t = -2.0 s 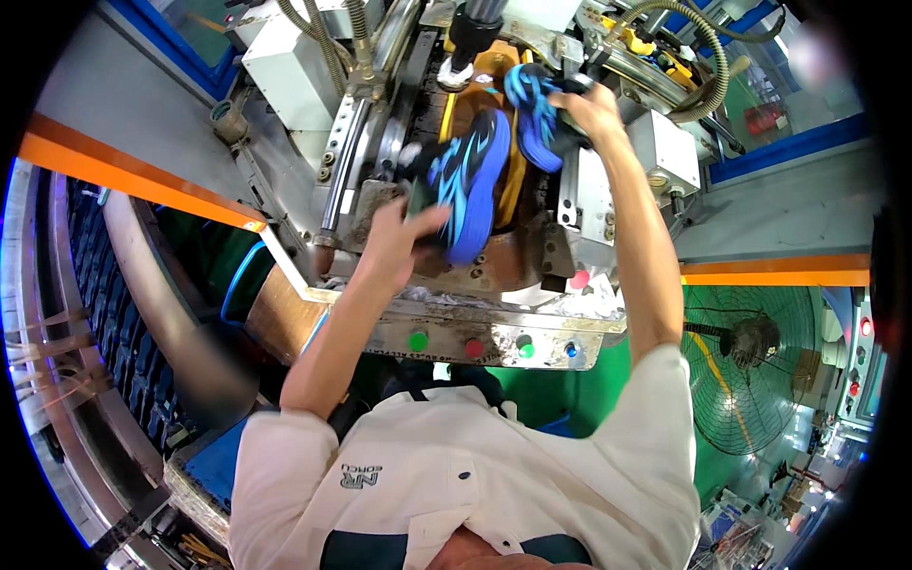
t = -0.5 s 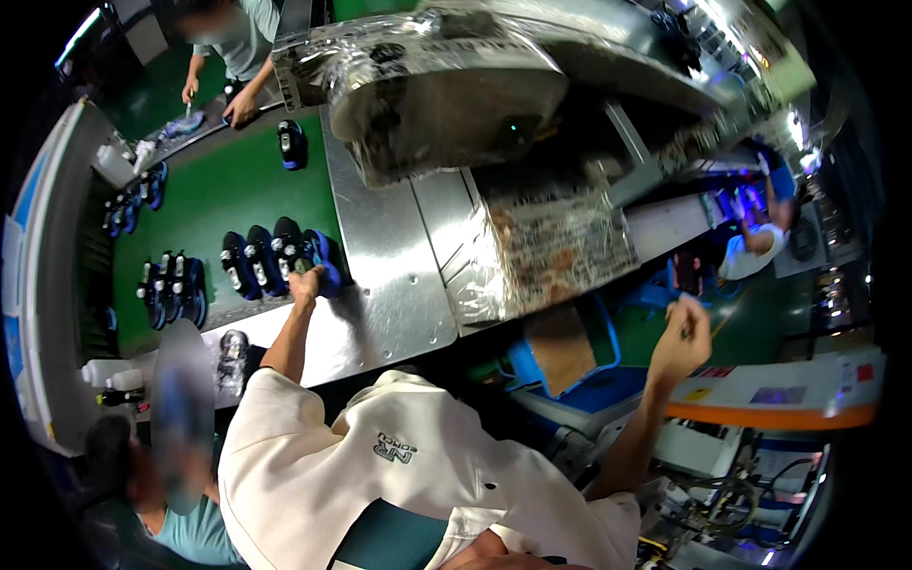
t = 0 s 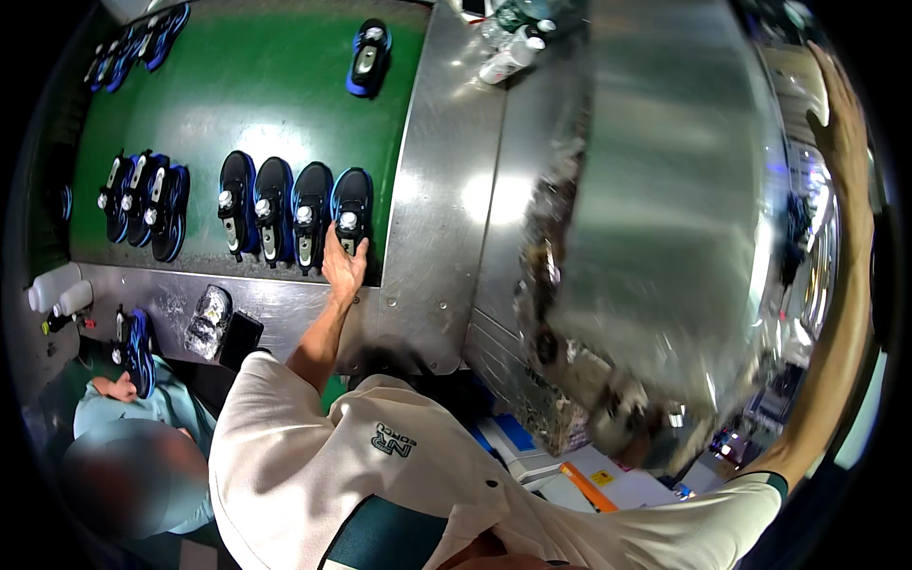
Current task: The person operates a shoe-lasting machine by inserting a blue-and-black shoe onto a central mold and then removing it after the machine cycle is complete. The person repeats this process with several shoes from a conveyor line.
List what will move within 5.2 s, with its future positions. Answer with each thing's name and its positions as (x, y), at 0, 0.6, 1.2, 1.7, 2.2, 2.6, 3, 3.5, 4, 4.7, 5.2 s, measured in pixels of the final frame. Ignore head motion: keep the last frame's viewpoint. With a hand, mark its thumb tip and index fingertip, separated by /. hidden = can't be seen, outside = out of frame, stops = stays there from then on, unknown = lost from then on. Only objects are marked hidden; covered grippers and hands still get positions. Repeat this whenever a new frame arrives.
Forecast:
blue-and-black sneaker: (351, 208) (353, 207) (339, 228) stops
blue-and-black sneaker: hidden (794, 79) (680, 566) (509, 565) outside outside (487, 544) (497, 559) hidden hidden hidden
blue-and-black sneaker: hidden hidden hidden outside (494, 562) outside (556, 545) (517, 527) (452, 417) (384, 56) (370, 64)
blue-and-black sneaker: hidden hidden hidden hidden hidden hidden hidden hidden (804, 277) (792, 202) (785, 168)
left hand: (364, 242)/(333, 222) (363, 239)/(332, 221) (545, 486)/(565, 456) (505, 555)/(500, 547) (479, 550)/(490, 537) (499, 549)/(496, 544) (547, 523)/(551, 504) (486, 491)/(484, 480) (408, 375)/(403, 365) (382, 86)/(361, 65) (408, 256)/(408, 247)

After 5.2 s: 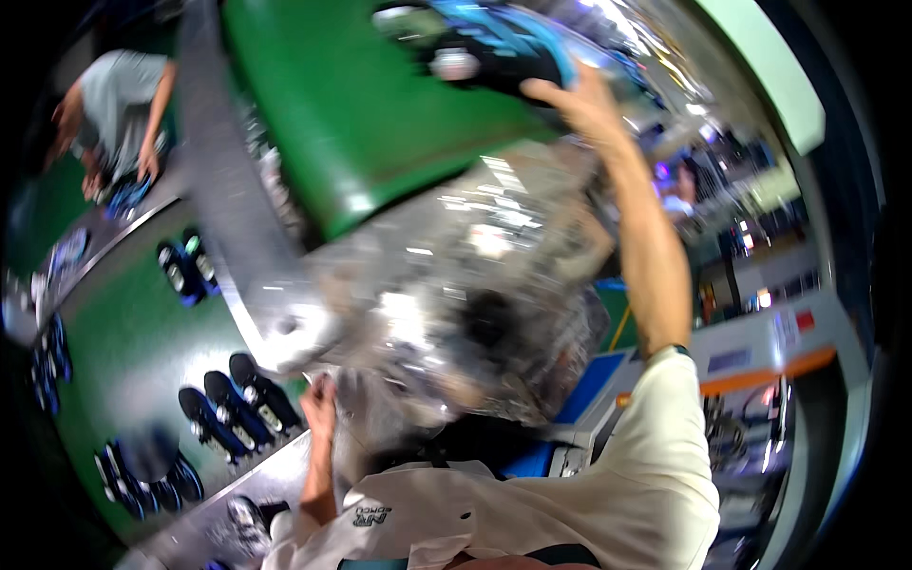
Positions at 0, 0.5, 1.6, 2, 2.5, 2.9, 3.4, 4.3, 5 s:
blue-and-black sneaker: (482, 46) (693, 401) outside outside (630, 513) (653, 513) hidden hidden hidden
blue-and-black sneaker: hidden hidden (663, 529) (685, 523) (668, 464) (678, 504) (496, 524) (230, 389) (616, 534)
blue-and-black sneaker: hidden hidden hidden hidden hidden hidden hidden outside (718, 462)
left hand: (331, 378)/(329, 372) (594, 423)/(606, 429) (624, 530)/(632, 511) (643, 519)/(639, 516) (622, 454)/(613, 429) (559, 492)/(548, 487) (375, 455)/(370, 452) (304, 398)/(271, 398) (437, 413)/(433, 389)
right hand: (534, 83)/(540, 60) (739, 352)/(733, 334) outside outside (634, 508)/(637, 519) (585, 487)/(588, 483) (628, 424)/(628, 420) outside (680, 436)/(705, 410)

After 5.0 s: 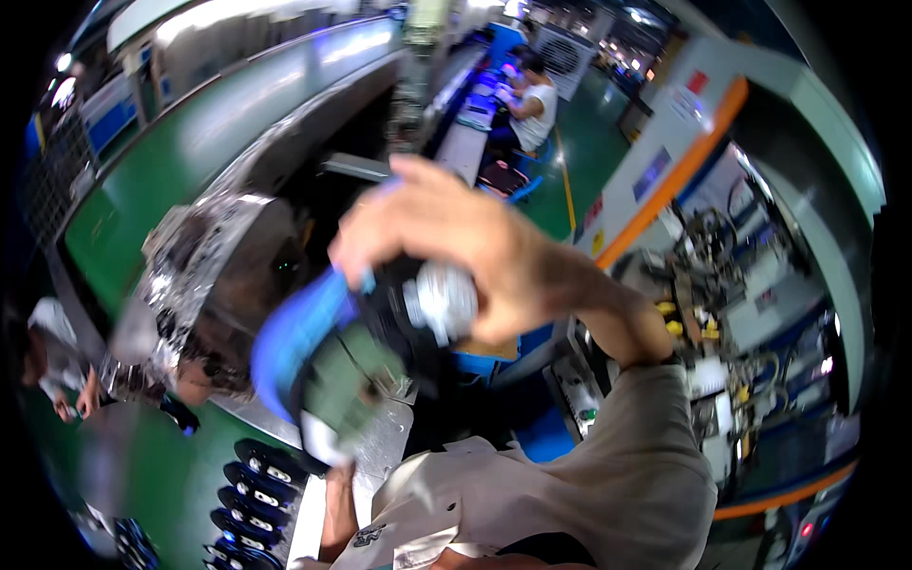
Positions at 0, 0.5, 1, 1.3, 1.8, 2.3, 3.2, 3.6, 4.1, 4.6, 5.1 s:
blue-and-black sneaker: (356, 342) (644, 381) (694, 458) (702, 483) (699, 384) (703, 368) (703, 368) (703, 368) hidden hidden hidden
blue-and-black sneaker: hidden hidden (715, 403) (688, 383) (691, 370) (597, 336) (625, 359) (600, 384) (413, 465) (219, 426) (170, 408)
left hand: (337, 413)/(338, 395) (613, 393)/(614, 376) (687, 418)/(676, 405) (683, 396)/(675, 374) (662, 373)/(657, 371) (552, 353)/(532, 349) (586, 369)/(566, 363) (557, 406)/(547, 402) (402, 471)/(395, 470) (223, 425)/(226, 431) (275, 420)/(260, 421)
right hand: (419, 321)/(364, 280) (670, 411)/(672, 376) (684, 473)/(693, 471) (702, 491)/(705, 502) (707, 381)/(711, 390) (676, 372)/(691, 367) (766, 314)/(774, 319) (758, 330)/(762, 330) (754, 317)/(755, 317) (535, 256)/(530, 243) (481, 243)/(475, 235)

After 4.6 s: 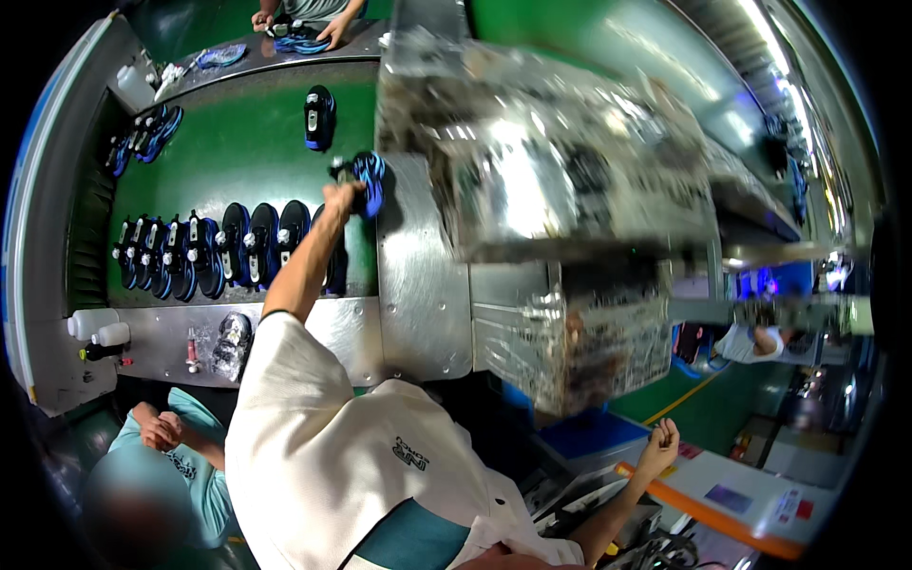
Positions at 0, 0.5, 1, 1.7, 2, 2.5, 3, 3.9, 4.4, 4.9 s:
blue-and-black sneaker: (362, 184) (343, 126) stops
blue-and-black sneaker: hidden hidden hidden hidden hidden (810, 200) (810, 200) (757, 110) (678, 371) (644, 330)
left hand: (362, 184)/(356, 189) (410, 249)/(394, 228) (671, 484)/(704, 402) (665, 513)/(702, 471) (675, 492)/(699, 404) (720, 480)/(764, 333) (785, 169)/(734, 64) (723, 52)/(705, 25) (675, 297)/(660, 269) (591, 359)/(562, 300)
right hand: (659, 429)/(667, 419) (668, 388)/(671, 377) (718, 431)/(732, 377) (758, 447)/(776, 389) (710, 468)/(723, 443) (658, 340)/(659, 338) (655, 345)/(656, 343) (650, 349)/(652, 348) (657, 402)/(686, 351) (642, 354)/(664, 342)

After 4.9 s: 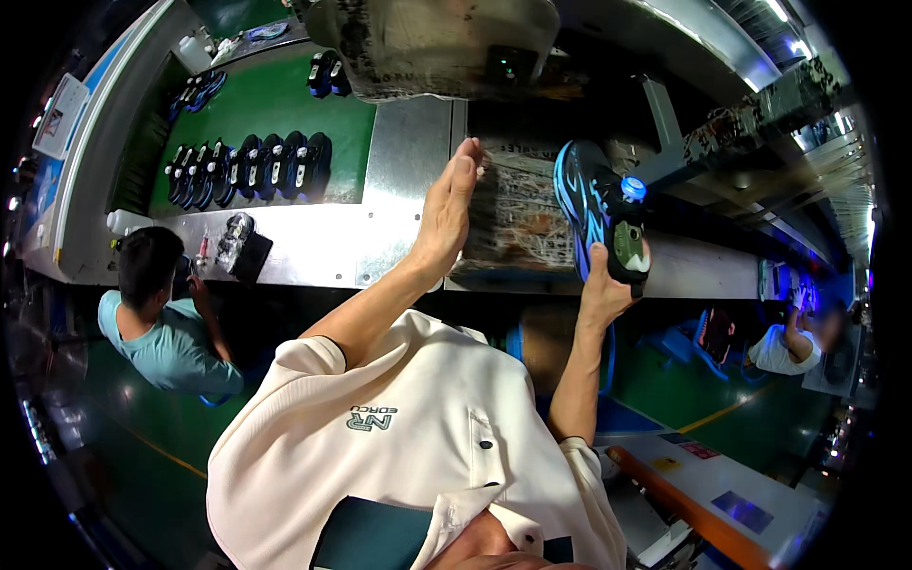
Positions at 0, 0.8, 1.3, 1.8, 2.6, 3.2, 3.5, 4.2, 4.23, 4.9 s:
blue-and-black sneaker: hidden hidden outside outside outside (491, 419) (432, 422) (343, 179) (345, 174) (351, 152)
blue-and-black sneaker: (600, 214) (617, 222) (597, 353) outside outside outside outside hidden hidden hidden
left hand: (462, 161)/(471, 147) (390, 167)/(384, 153) (481, 297)/(534, 261) outside outside/(518, 559) (463, 424)/(467, 401) (418, 419)/(417, 412) (343, 182)/(337, 184) (344, 179)/(336, 180) (368, 187)/(348, 171)
right hand: (599, 242)/(633, 235) (621, 229)/(644, 203) (571, 367)/(618, 387) outside outside (520, 568)/outside (486, 475)/(492, 472) (697, 258)/(698, 249) (705, 211)/(705, 199) (753, 42)/(778, 53)

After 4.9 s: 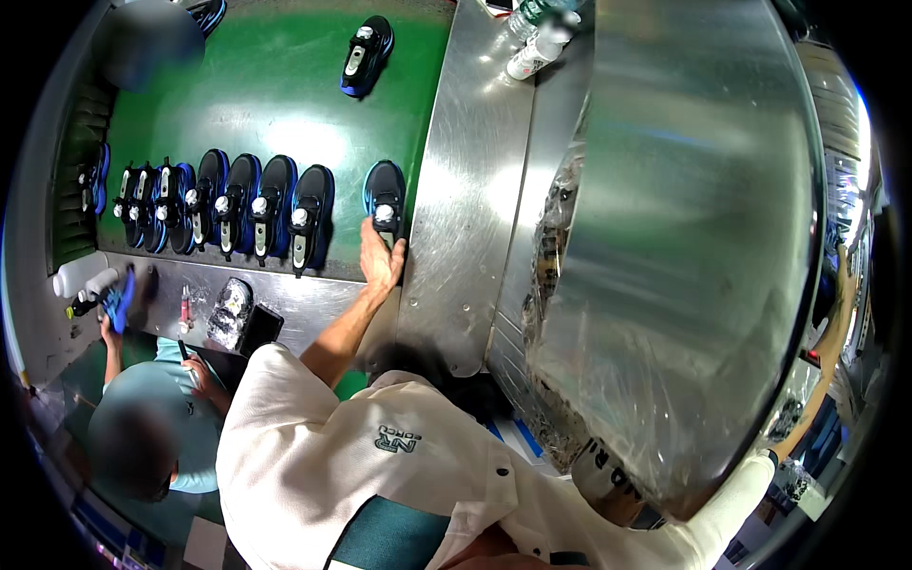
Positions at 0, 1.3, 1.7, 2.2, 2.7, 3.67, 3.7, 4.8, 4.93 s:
blue-and-black sneaker: hidden hidden outside (489, 555) outside (465, 480) (459, 467) (412, 52) (412, 52)
blue-and-black sneaker: (825, 285) (586, 548) outside outside (486, 549) hidden hidden hidden hidden
left hand: (401, 245)/(373, 216) (575, 555)/(581, 541) outside (478, 549)/(496, 543) (534, 549)/(543, 530) (433, 437)/(427, 416) (429, 422)/(422, 401) (411, 68)/(380, 31) (353, 69)/(324, 48)
right hand: (839, 266)/(847, 273) outside outside outside (491, 552)/(483, 560) (575, 513)/(583, 513) (591, 514)/(599, 514) unknown

